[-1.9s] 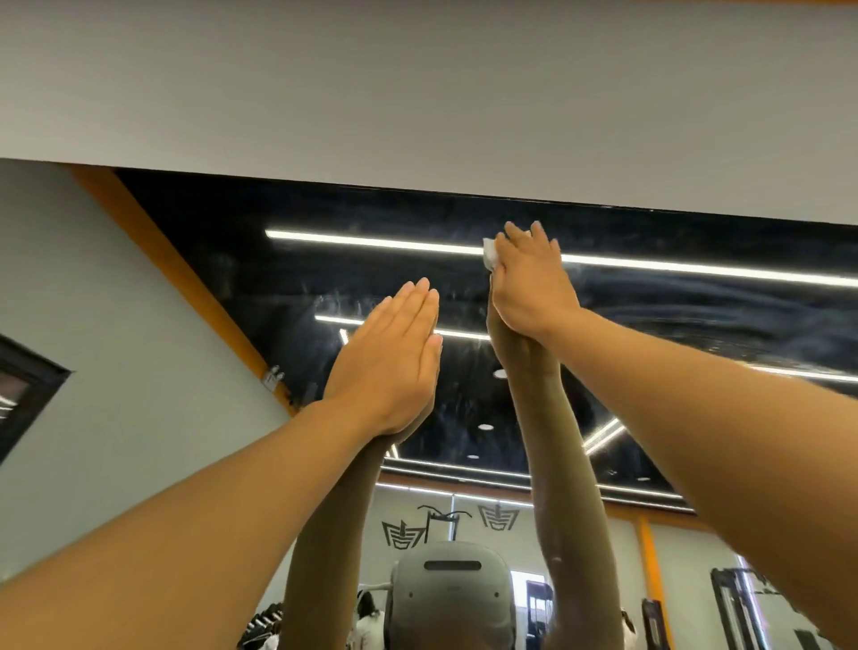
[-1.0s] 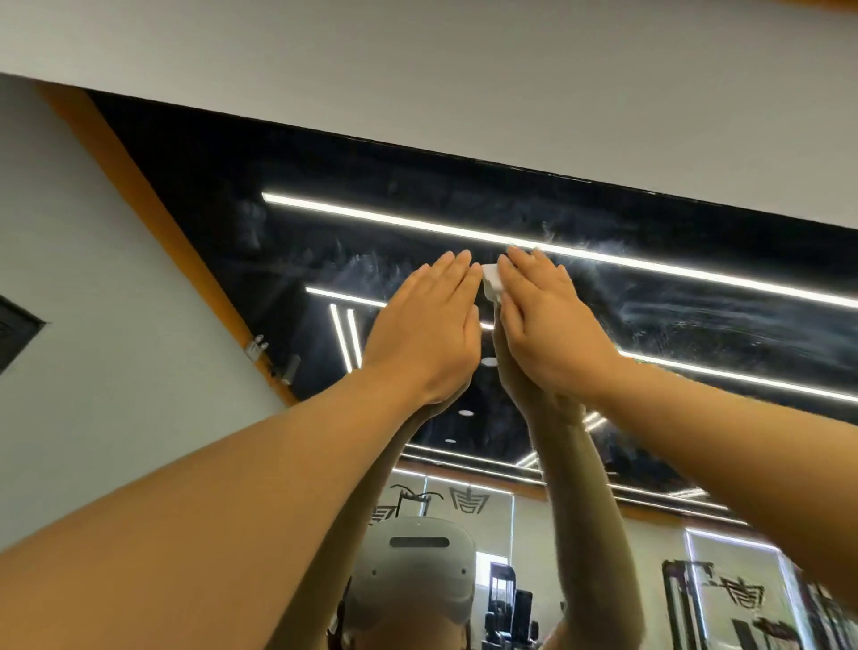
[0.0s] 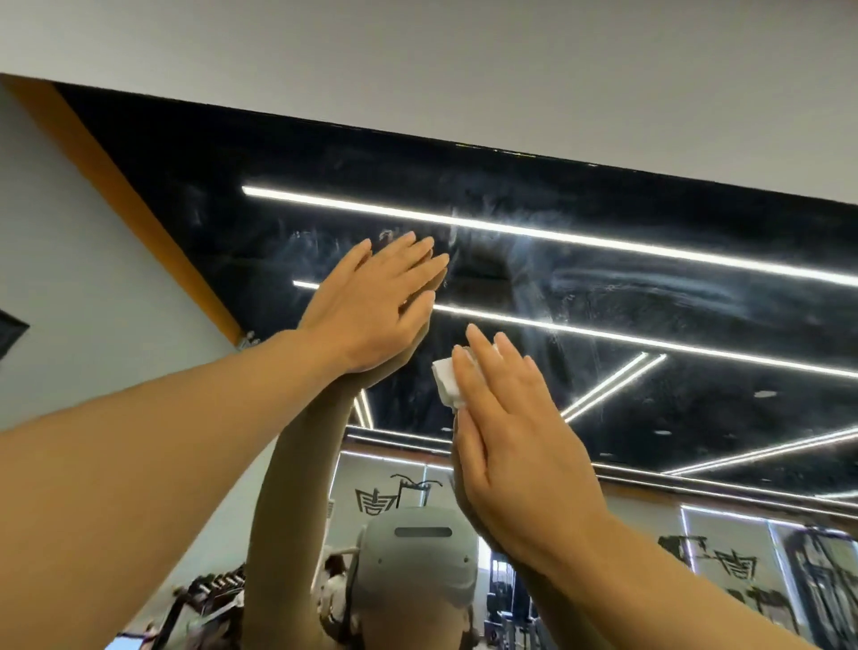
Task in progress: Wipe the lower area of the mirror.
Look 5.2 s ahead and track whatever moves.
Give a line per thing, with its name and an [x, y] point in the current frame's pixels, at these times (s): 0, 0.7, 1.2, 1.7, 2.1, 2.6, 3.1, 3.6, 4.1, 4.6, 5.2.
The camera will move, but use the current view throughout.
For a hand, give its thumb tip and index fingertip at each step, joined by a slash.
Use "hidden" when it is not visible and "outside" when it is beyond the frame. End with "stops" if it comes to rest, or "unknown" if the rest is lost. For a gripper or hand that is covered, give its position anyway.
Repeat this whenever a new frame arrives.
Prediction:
folded white tissue: [449, 381] [521, 253] [535, 388] [580, 253] [633, 414] [645, 279] [720, 439] [712, 296] [760, 332] [850, 549] outside
left hand: [431, 289]/[443, 245] [489, 313]/[466, 252] [493, 318]/[461, 261] [491, 318]/[464, 262] [482, 321]/[460, 270] [480, 322]/[457, 270] [481, 318]/[450, 272] [610, 367]/[567, 307] [602, 376]/[565, 310] [646, 510]/[640, 427] [673, 610]/[630, 508]
right hand: [457, 406]/[456, 351] [531, 260]/[539, 218] [553, 418]/[540, 366] [590, 265]/[598, 225] [657, 448]/[639, 388] [658, 292]/[662, 248] [743, 472]/[719, 408] [735, 309]/[729, 264] [787, 344]/[767, 307] outside/[843, 510] outside/[855, 575]

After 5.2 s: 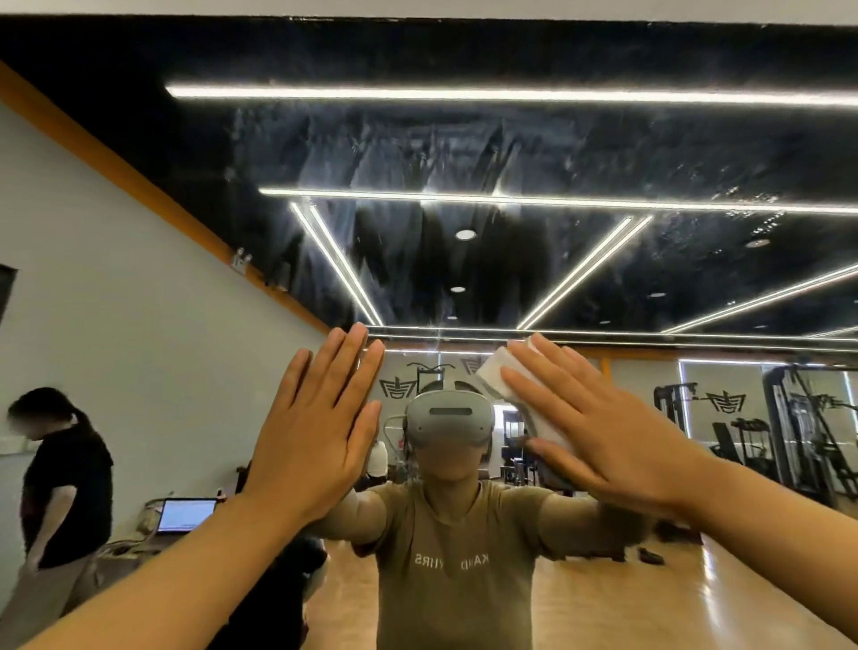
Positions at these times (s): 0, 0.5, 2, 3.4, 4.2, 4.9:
folded white tissue: [503, 375] [492, 139] [442, 354] [390, 452] [360, 239] [305, 290]
left hand: [376, 398]/[368, 339] [374, 405]/[370, 344] [350, 464]/[344, 395] [345, 469]/[341, 397] [251, 446]/[243, 374] [250, 450]/[238, 378]
right hand: [522, 436]/[504, 362] [491, 162]/[501, 127] [435, 403]/[449, 346] [386, 508]/[397, 436] [359, 274]/[371, 227] [320, 325]/[316, 279]

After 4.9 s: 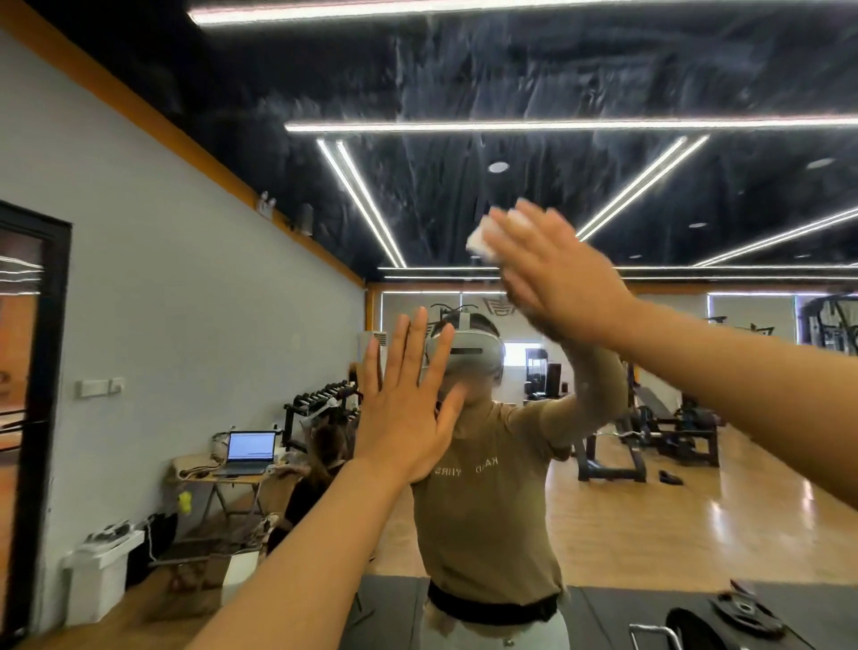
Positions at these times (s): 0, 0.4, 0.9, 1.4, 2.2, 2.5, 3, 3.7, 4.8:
folded white tissue: [487, 239] [470, 223] [446, 331] [453, 134] [398, 125] [357, 228] [394, 396] [447, 408] [521, 423]
left hand: [459, 381]/[439, 321] [459, 380]/[441, 320] [379, 358]/[361, 305] [377, 364]/[357, 313] [342, 367]/[334, 312] [339, 368]/[331, 313] [336, 372]/[329, 316] [354, 385]/[330, 325] [463, 468]/[441, 403]
right hand: [508, 271]/[492, 228] [473, 259]/[475, 212] [467, 360]/[437, 321] [451, 162]/[461, 116] [411, 142]/[400, 106] [370, 255]/[360, 223] [415, 413]/[379, 395] [445, 438]/[433, 406] [532, 449]/[519, 405]

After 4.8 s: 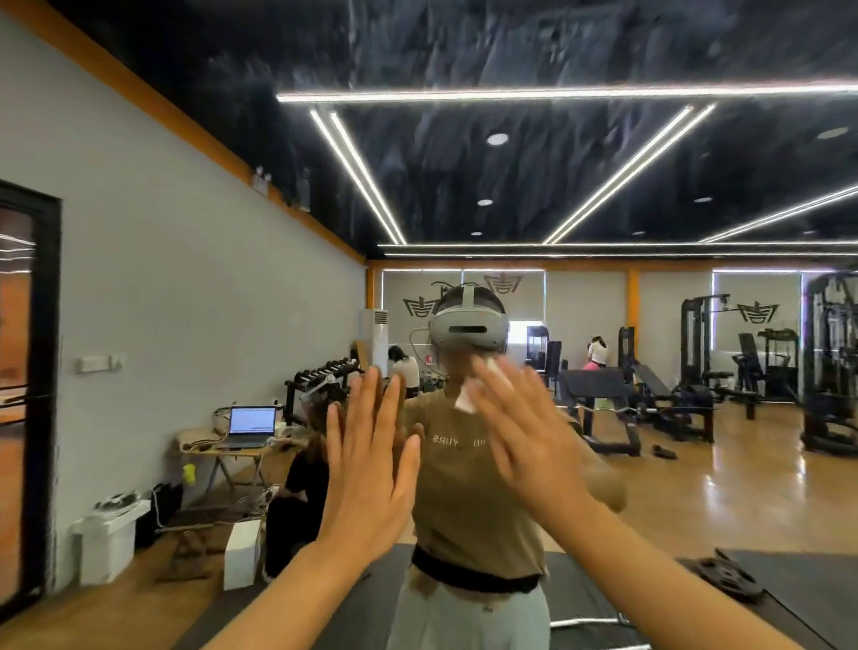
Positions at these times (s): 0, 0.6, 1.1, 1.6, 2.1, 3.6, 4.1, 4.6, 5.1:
folded white tissue: [473, 390] [558, 258] [603, 410] [618, 334] [638, 399] [607, 613] [571, 370] [534, 625] [534, 390]
left hand: [413, 433]/[392, 371] [456, 470]/[439, 407] [517, 468]/[497, 401] [579, 463]/[560, 400] [585, 458]/[570, 395] [488, 530]/[472, 463] [448, 550]/[429, 488] stops
right hand: [484, 415]/[471, 373] [576, 276]/[561, 243] [621, 431]/[604, 386] [646, 360]/[618, 328] [652, 419]/[654, 374] [618, 632]/[599, 580] [579, 394]/[584, 347] [545, 640]/[516, 604] [536, 412]/[536, 370]

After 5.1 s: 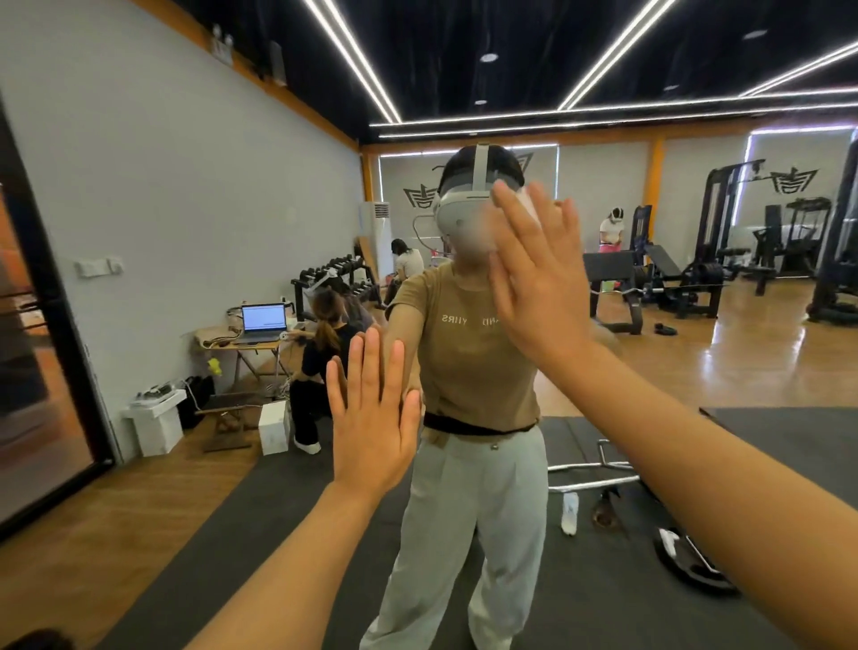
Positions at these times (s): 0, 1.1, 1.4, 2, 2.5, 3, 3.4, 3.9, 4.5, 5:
folded white tissue: [493, 221] [434, 240] [388, 452] [365, 175] [342, 420] [302, 116] [307, 381] [333, 339] [396, 514] [490, 309]
left hand: [409, 386]/[389, 335] [389, 401]/[375, 342] [282, 403]/[266, 343] [276, 398]/[263, 343] [279, 399]/[265, 345] [275, 398]/[268, 346] [276, 402]/[268, 349] [282, 453]/[272, 393] [358, 488]/[342, 429] [417, 478]/[386, 424]
right hand: [496, 246]/[496, 197] [443, 268]/[428, 220] [405, 477]/[357, 463] [383, 185]/[372, 138] [355, 441]/[316, 427] [309, 129]/[305, 89] [320, 407]/[289, 375] [357, 347]/[326, 307] [411, 531]/[386, 495] [510, 315]/[507, 273]

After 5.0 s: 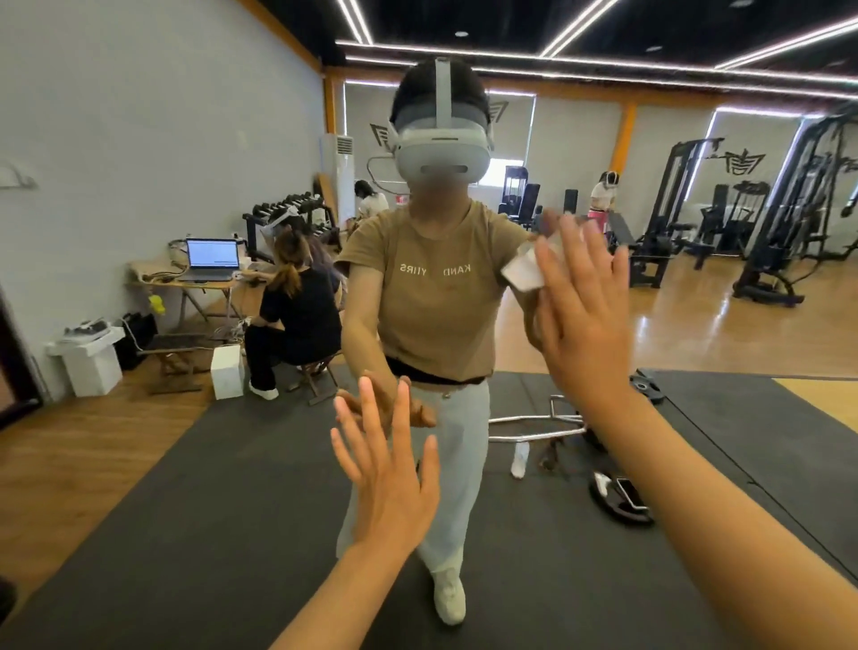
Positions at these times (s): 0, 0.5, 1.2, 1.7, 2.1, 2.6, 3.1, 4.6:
folded white tissue: [527, 269] [514, 418] [648, 255] [651, 368] [775, 178] [667, 432] [662, 457] [623, 514]
left hand: [429, 437]/[397, 382] [443, 432]/[396, 381] [549, 419]/[519, 369] [538, 421]/[512, 370] [532, 421]/[509, 369] [532, 427]/[511, 372] [533, 426]/[508, 374] [545, 438]/[527, 376]
right hand: [548, 278]/[552, 231] [524, 433]/[504, 401] [669, 274]/[682, 222] [662, 376]/[658, 333] [784, 202]/[818, 135] [647, 468]/[682, 399] [665, 464]/[664, 420] [602, 541]/[575, 525]

